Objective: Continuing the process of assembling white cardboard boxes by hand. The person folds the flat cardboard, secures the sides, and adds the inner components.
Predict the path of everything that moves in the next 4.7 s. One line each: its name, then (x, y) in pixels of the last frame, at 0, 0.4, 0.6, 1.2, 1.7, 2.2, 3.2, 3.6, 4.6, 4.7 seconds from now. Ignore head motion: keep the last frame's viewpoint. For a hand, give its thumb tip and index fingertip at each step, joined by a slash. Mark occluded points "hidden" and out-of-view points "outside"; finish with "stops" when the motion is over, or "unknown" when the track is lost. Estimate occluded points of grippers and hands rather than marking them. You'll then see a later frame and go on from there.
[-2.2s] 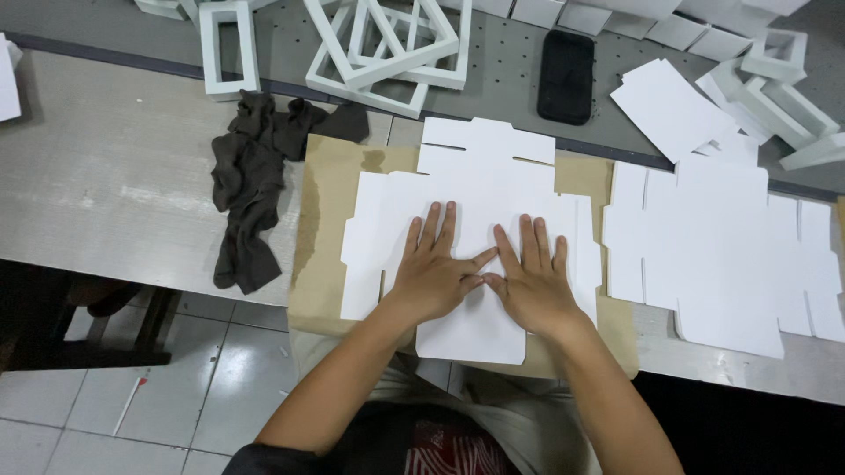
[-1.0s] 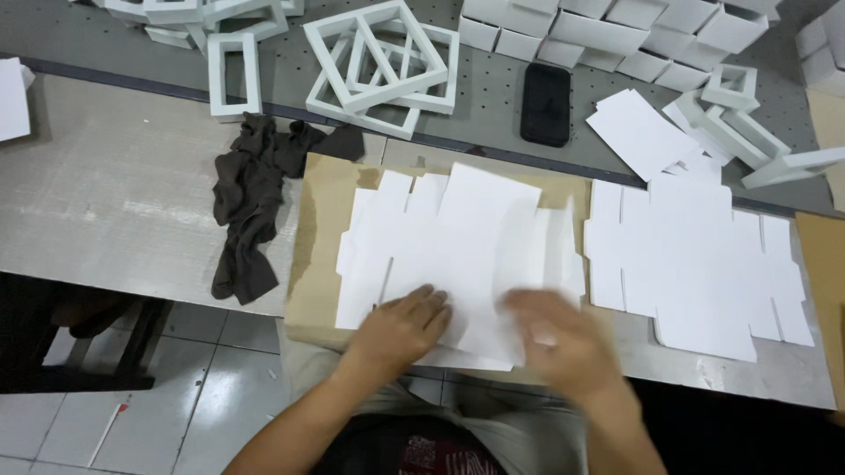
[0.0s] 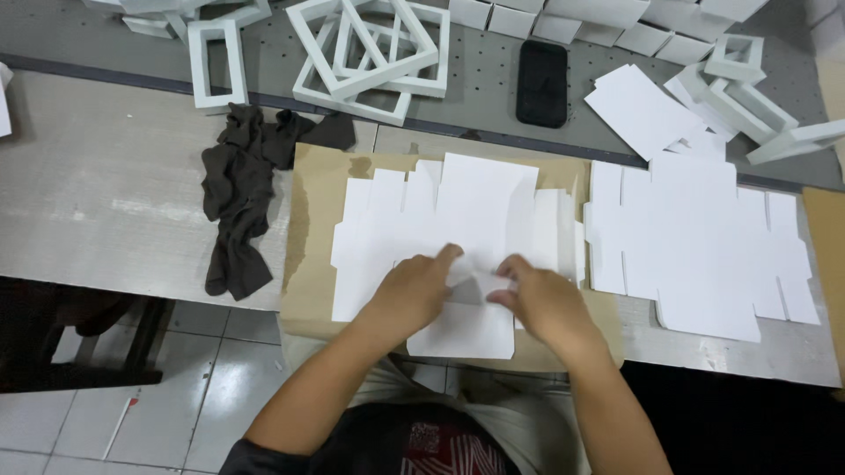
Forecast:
left hand: (442, 291)/(454, 259) (455, 305)/(465, 282) (455, 303)/(463, 281) (449, 277)/(471, 252) (454, 263)/(474, 247) (471, 290)/(484, 248) (490, 286)/(487, 244) (482, 293)/(492, 257) (482, 291)/(500, 269) (486, 290)/(501, 268)
right hand: (500, 302)/(503, 279) (495, 309)/(490, 274) (495, 307)/(494, 278) (518, 280)/(511, 271) (509, 260)/(508, 245) (502, 293)/(507, 254) (502, 271)/(503, 253) (492, 282)/(497, 254) (503, 268)/(503, 247) (505, 267)/(504, 246)

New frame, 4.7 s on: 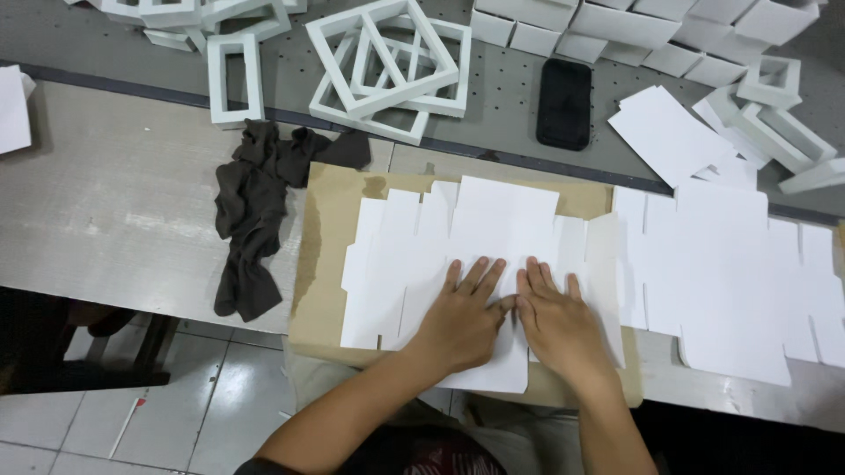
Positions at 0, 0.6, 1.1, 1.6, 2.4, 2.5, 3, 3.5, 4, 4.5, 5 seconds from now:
white cardboard box blank: (499, 264) (495, 266) (491, 260) (498, 246) stops
left hand: (499, 320)/(516, 296) (337, 276)/(377, 238) (444, 349)/(461, 332) (454, 354)/(469, 348) (469, 309)/(487, 279) (471, 315)/(484, 303) (479, 328)/(493, 305) (480, 281)/(497, 255) (500, 286)/(514, 263) (502, 286)/(516, 266) (496, 290)/(518, 252)
right hand: (521, 296)/(519, 272) (547, 302)/(533, 304) (575, 317)/(556, 318) (578, 308)/(589, 279) (519, 314)/(515, 289) (516, 318)/(504, 310) (503, 333)/(508, 305) (517, 279)/(520, 265) (502, 282)/(515, 242) (501, 284)/(523, 237) (532, 292)/(526, 258)

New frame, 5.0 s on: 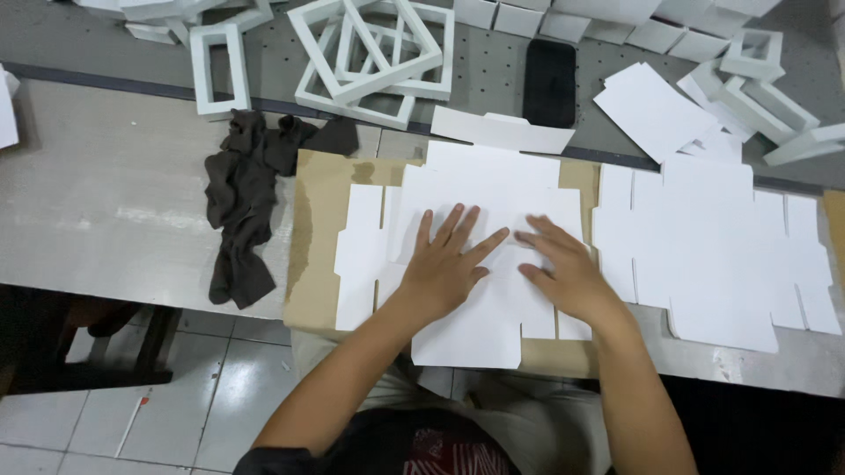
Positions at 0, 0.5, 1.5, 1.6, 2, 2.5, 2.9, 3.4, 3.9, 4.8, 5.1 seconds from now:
left hand: (486, 268)/(507, 230) (499, 290)/(501, 286) (497, 321)/(501, 302) (491, 317)/(498, 301) (481, 303)/(490, 285) (477, 308)/(474, 286) (463, 307)/(467, 294) (452, 311)/(458, 301) (447, 302)/(443, 277) (446, 302)/(437, 305) (439, 292)/(442, 316)
right hand: (522, 269)/(516, 237) (529, 290)/(520, 290) (535, 309)/(591, 269) (517, 304)/(554, 278) (501, 305)/(504, 289) (493, 314)/(483, 300) (505, 321)/(481, 299) (496, 317)/(482, 302) (511, 292)/(536, 278) (494, 319)/(528, 302) (485, 318)/(505, 314)

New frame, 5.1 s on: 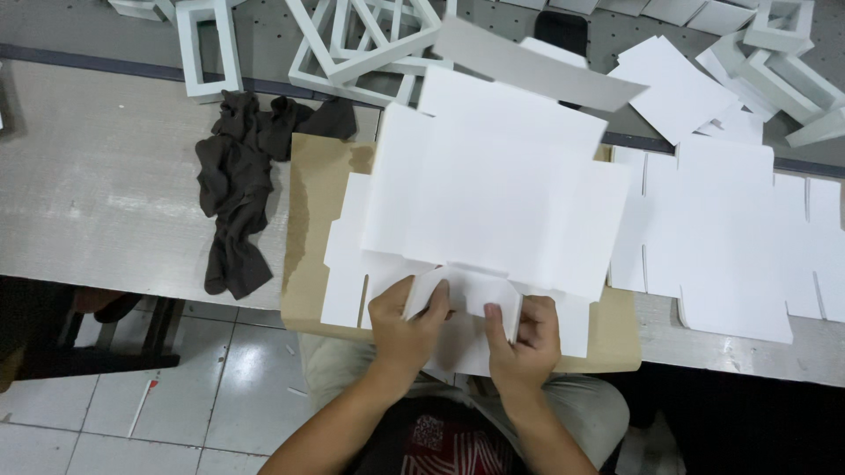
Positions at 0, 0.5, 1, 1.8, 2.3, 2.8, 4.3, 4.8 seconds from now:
white cardboard box blank: (494, 198) (519, 209) (506, 209) (489, 198) (481, 206) (490, 227) (472, 221) (474, 222)
left hand: (443, 282)/(446, 306) (437, 306)/(469, 316) (464, 305)/(444, 274) (458, 293)/(421, 291) (452, 289)/(446, 324) (450, 361)/(452, 366) (444, 306)/(454, 296) (472, 299)/(461, 291)
right hand: (491, 308)/(512, 303) (504, 307)/(516, 316) (503, 319)/(515, 324) (479, 306)/(534, 277) (487, 305)/(531, 293) (590, 274)/(608, 254) (489, 290)/(502, 243) (522, 298)/(558, 265)

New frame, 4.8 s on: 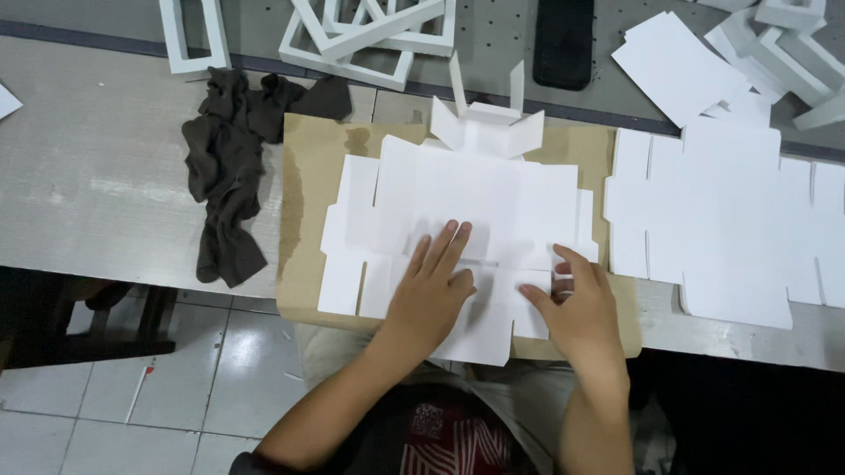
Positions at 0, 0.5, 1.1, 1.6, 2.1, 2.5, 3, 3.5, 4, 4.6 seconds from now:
white cardboard box blank: (473, 208) (474, 209) (468, 201) (468, 200) (467, 201) (463, 200) (463, 200) (461, 202) (463, 199) (452, 206)
left hand: (471, 287)/(460, 279) (483, 303)/(485, 271) (483, 288)/(486, 265) (485, 289)/(491, 262) (480, 308)/(469, 243) (463, 298)/(460, 264) (458, 295)/(460, 265) (454, 294)/(459, 269) (416, 298)/(415, 282) (464, 316)/(488, 282)
right hand: (522, 287)/(558, 252) (523, 292)/(561, 252) (525, 284)/(582, 270) (502, 287)/(516, 267) (490, 287)/(483, 281) (481, 289)/(476, 288) (490, 291)/(478, 290) (496, 310)/(478, 286) (477, 304)/(476, 276) (555, 246)/(637, 212)

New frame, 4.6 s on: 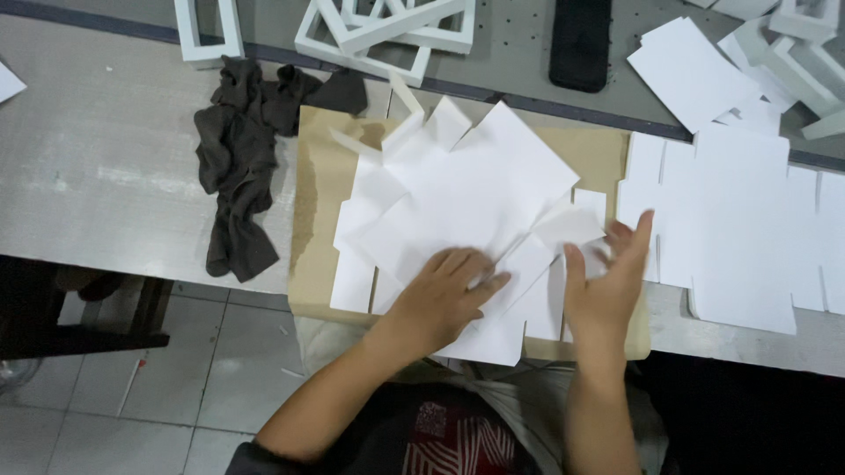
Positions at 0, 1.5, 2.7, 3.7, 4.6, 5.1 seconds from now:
white cardboard box blank: (469, 205) (477, 216) (475, 213) (472, 228) (472, 262) (472, 270)
left hand: (478, 315)/(503, 281) (477, 280)/(514, 263) (484, 287)/(520, 269) (323, 154)/(337, 135) (411, 241)/(412, 205) (412, 247)/(431, 227)
right hand: (570, 247)/(654, 215) (542, 310)/(520, 284) (524, 278)/(535, 280) (591, 277)/(568, 271) (560, 254)/(554, 245) (520, 243)/(515, 242)

